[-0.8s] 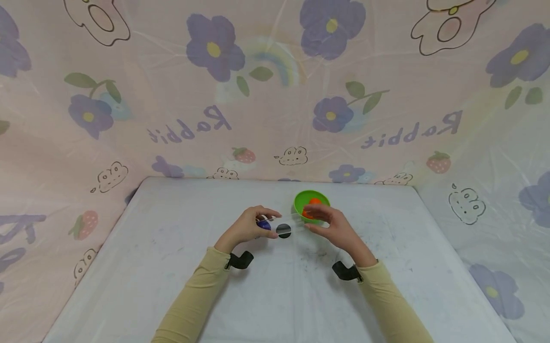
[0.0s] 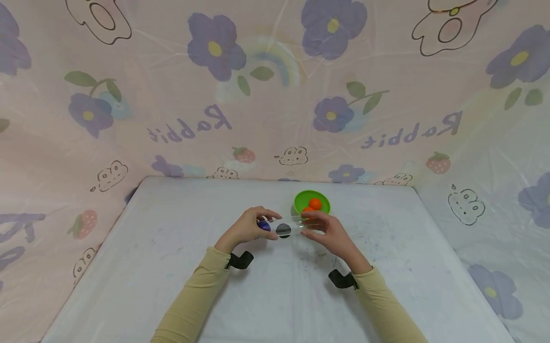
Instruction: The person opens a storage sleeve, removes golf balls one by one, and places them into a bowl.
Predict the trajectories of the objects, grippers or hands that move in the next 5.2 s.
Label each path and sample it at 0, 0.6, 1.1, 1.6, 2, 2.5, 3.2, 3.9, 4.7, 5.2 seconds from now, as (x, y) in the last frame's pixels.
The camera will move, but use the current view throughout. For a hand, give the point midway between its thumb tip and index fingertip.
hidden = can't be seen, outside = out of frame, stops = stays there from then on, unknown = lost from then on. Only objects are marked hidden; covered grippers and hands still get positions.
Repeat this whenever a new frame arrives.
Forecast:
blue golf ball: (264, 225) (263, 225) (264, 224) (277, 227) (298, 230) (302, 229) (310, 222) (323, 208) (322, 210) (316, 213)
right hand: (304, 225) (304, 229) (304, 230) (303, 231) (304, 232) (304, 231) (312, 225) (327, 209) stops

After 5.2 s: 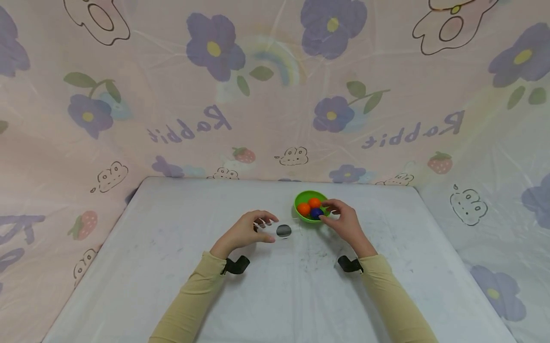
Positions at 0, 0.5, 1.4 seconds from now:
clear plastic storage sleeve: (277, 230) (274, 224) (270, 205)
left hand: (278, 233) (278, 226) (273, 205)

